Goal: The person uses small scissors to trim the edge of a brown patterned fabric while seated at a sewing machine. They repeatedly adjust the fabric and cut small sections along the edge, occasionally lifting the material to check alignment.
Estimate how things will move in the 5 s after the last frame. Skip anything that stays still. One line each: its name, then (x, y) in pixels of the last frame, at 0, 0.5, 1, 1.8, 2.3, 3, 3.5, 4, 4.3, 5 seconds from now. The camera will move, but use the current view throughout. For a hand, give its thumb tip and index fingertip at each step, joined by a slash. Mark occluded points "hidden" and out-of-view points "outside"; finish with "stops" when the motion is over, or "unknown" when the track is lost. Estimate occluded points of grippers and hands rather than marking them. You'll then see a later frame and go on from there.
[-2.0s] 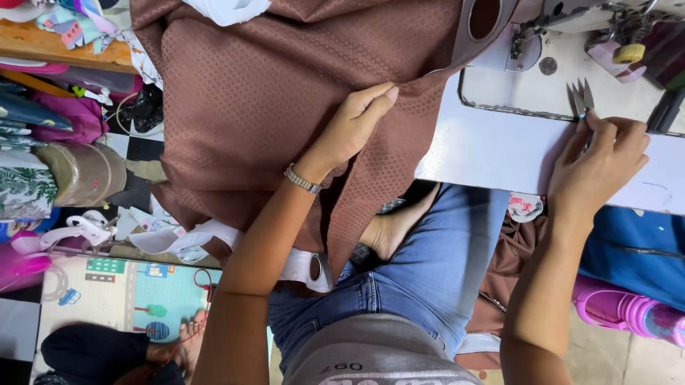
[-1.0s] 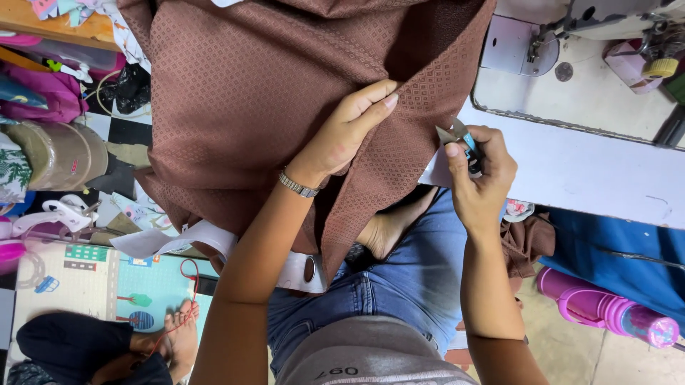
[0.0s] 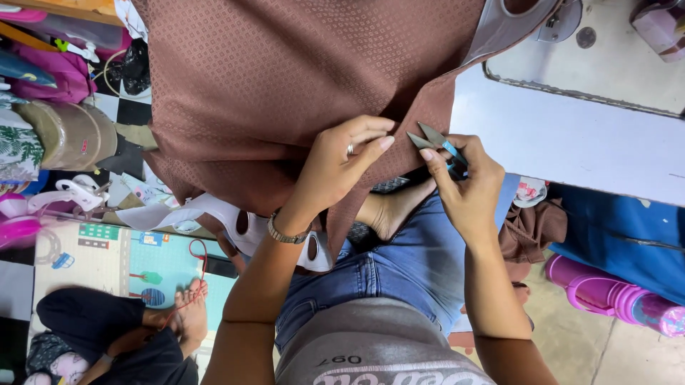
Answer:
small thread snips with blue handles: (442, 148) (441, 145) (421, 165) (424, 170) (419, 176) (426, 172) (439, 172) (429, 179) (434, 178) (428, 183)
brown patterned curtain with white eyelet tape: (298, 96) (290, 95) (287, 105) (295, 101) stops
left hand: (387, 139)/(395, 123) (391, 128)/(401, 109) (378, 144)/(392, 129) (388, 155)/(401, 130) (388, 155)/(401, 130) (391, 157)/(404, 132) (395, 161)/(407, 136) (398, 168)/(410, 139) stops
right hand: (426, 148)/(442, 146) (423, 145)/(442, 145) (405, 166)/(429, 163) (408, 168)/(433, 167) (408, 175)/(423, 173) (411, 171)/(435, 169) (425, 171)/(439, 170) (409, 176)/(430, 173) (421, 173)/(430, 175) (411, 179)/(435, 183)

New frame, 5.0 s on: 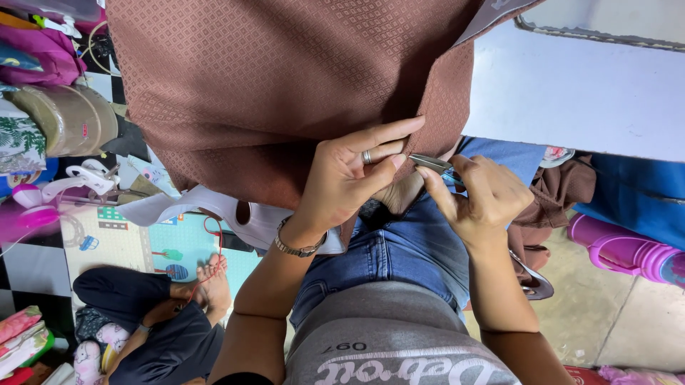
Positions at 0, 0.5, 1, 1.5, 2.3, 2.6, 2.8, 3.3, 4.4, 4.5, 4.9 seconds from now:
small thread snips with blue handles: (443, 169) (447, 169) (445, 170) (444, 170) (445, 171) (444, 171) (445, 172) (453, 170) (463, 171) (460, 168) (503, 166)
brown patterned curtain with white eyelet tape: (283, 86) (283, 86) (287, 87) (287, 87) (288, 85) (288, 86) (289, 85) (293, 85) (308, 78) (315, 72) (349, 61)
left hand: (405, 158)/(415, 116) (411, 163)/(425, 122) (410, 162)/(423, 112) (412, 164)/(426, 112) (412, 164)/(426, 112) (413, 162)/(428, 108) (414, 163)/(427, 108) (412, 165)/(426, 111) (424, 162)/(441, 118) (418, 162)/(438, 118) (481, 156)/(525, 131)
right hand: (423, 165)/(451, 168) (425, 165)/(456, 166) (425, 167)/(452, 167) (424, 166)/(453, 168) (426, 169)/(455, 170) (425, 168)/(447, 168) (424, 170)/(442, 167) (432, 168)/(458, 166) (417, 168)/(439, 148) (423, 158)/(439, 147) (485, 151)/(481, 153)

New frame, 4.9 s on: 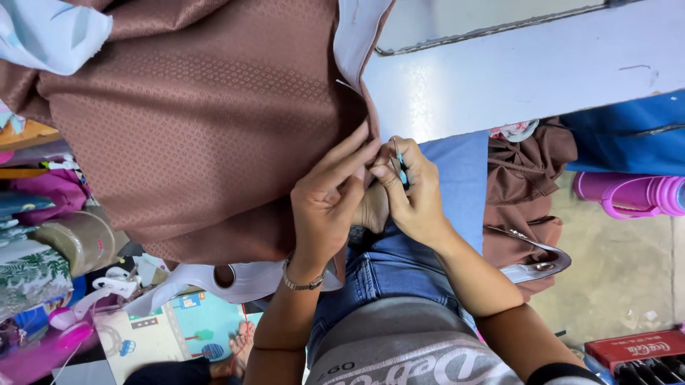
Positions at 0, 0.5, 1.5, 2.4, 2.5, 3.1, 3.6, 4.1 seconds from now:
small thread snips with blue handles: (400, 167) (428, 167) (374, 168) (433, 164) (459, 163) (396, 166) (440, 173) (430, 171)
brown patterned curtain with white eyelet tape: (227, 134) (220, 146) (207, 150) (208, 148) (208, 149) (197, 146) (205, 145) (210, 147)
left hand: (363, 168)/(378, 140) (331, 171)/(322, 127) (338, 188)/(334, 161) (322, 180)/(314, 152) (321, 181)/(308, 152) (339, 189)/(327, 159) (329, 183)/(322, 158) (367, 190)/(376, 168)
right hand: (379, 161)/(379, 162) (390, 166)/(393, 163) (351, 170)/(356, 172) (407, 181)/(405, 181) (427, 172)/(426, 171) (350, 181)/(361, 164) (398, 185)/(403, 191) (379, 180)/(392, 160)

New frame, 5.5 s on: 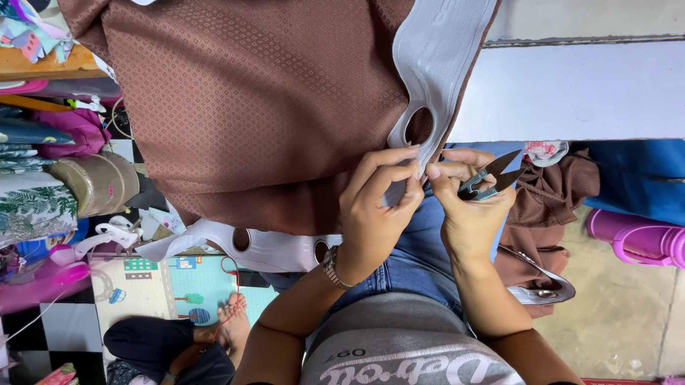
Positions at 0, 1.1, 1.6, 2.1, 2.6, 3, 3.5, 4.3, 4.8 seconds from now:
small thread snips with blue handles: (487, 180) (459, 170) (467, 157) (464, 156) (470, 153) (471, 155) (487, 150) (483, 143) (472, 141)
brown patterned curtain with white eyelet tape: (274, 103) (275, 101) (276, 102) (278, 103) (275, 104) (279, 102) (283, 106) (287, 106) (294, 101)
left hand: (416, 164)/(420, 169) (404, 169)/(406, 167) (411, 185)/(410, 183) (393, 190)/(395, 192) (443, 198)/(420, 167) (429, 183)/(424, 187) (427, 205)/(429, 198) (435, 225)/(422, 236) (405, 205)/(394, 236)
right hand: (429, 163)/(450, 151) (421, 153)/(439, 142) (429, 145)/(437, 145) (425, 146)/(434, 143) (426, 142)/(437, 141) (433, 141)/(443, 143) (459, 131)/(466, 135) (454, 126)/(460, 132) (449, 129)/(454, 135)

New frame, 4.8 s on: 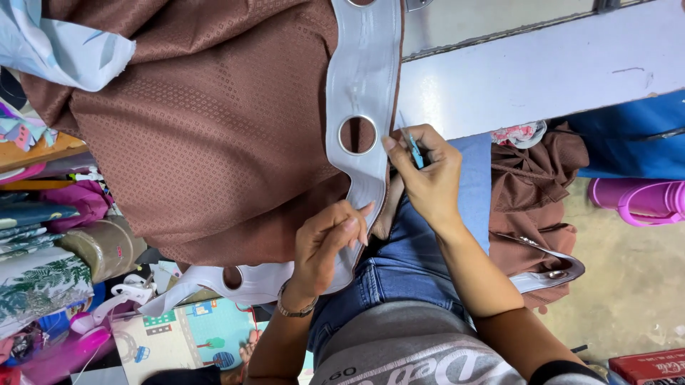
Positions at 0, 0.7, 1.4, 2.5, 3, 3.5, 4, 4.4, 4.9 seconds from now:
small thread snips with blue handles: (412, 145) (432, 114) (394, 88) (304, 54) (386, 174) (388, 179) stops
brown patterned curtain with white eyelet tape: (233, 144) (231, 141) (228, 143) (233, 148) (234, 156) (241, 153) stops
left hand: (352, 218)/(350, 249) (391, 197)/(375, 165) (369, 257)/(373, 209) (359, 214)/(352, 197) (340, 177)/(341, 161) (349, 180)/(356, 172) (348, 180)/(360, 178) (351, 176)/(361, 177) (350, 181)/(360, 183)
right hand: (388, 138)/(394, 144) (402, 103)/(409, 99) (370, 64)/(367, 67) (301, 55)/(307, 32) (365, 180)/(385, 165) (371, 180)/(395, 170) stops

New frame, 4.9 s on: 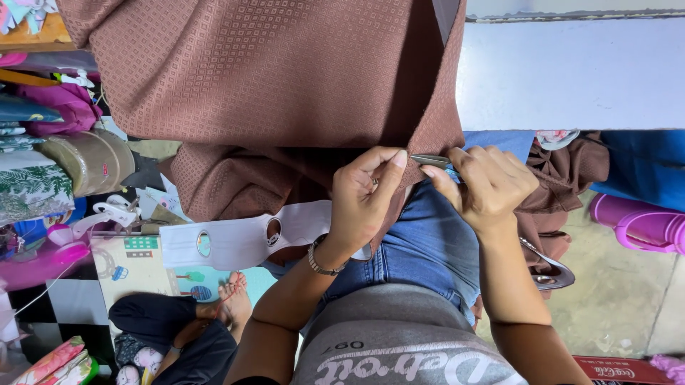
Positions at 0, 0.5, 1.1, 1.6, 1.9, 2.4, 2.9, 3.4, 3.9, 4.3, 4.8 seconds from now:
small thread snips with blue handles: (443, 165) (445, 164) (459, 178) (454, 176) (468, 167) (470, 179) (478, 178) (459, 173) (456, 173) (471, 178) (473, 186)
brown patterned curtain with white eyelet tape: (287, 96) (286, 98) (289, 98) (286, 99) (284, 98) (284, 96) (282, 97) (275, 96) stops
left hand: (403, 157)/(412, 163) (402, 157)/(412, 159) (410, 165)/(413, 159) (417, 164)/(414, 161) (414, 160)/(413, 156) (423, 169)/(422, 163) (413, 156)/(414, 152) (412, 163)/(413, 157) (412, 166)/(413, 160) (412, 167)/(413, 161) (422, 172)/(422, 166)
right hand: (425, 168)/(450, 160) (430, 167)/(448, 160) (416, 167)/(433, 159) (431, 164)/(435, 169) (446, 168)/(444, 176) (435, 166)/(444, 166) (447, 171)/(449, 178) (437, 172)/(467, 166) (430, 174)/(461, 167) (444, 176)/(455, 169) (431, 167)/(443, 164)

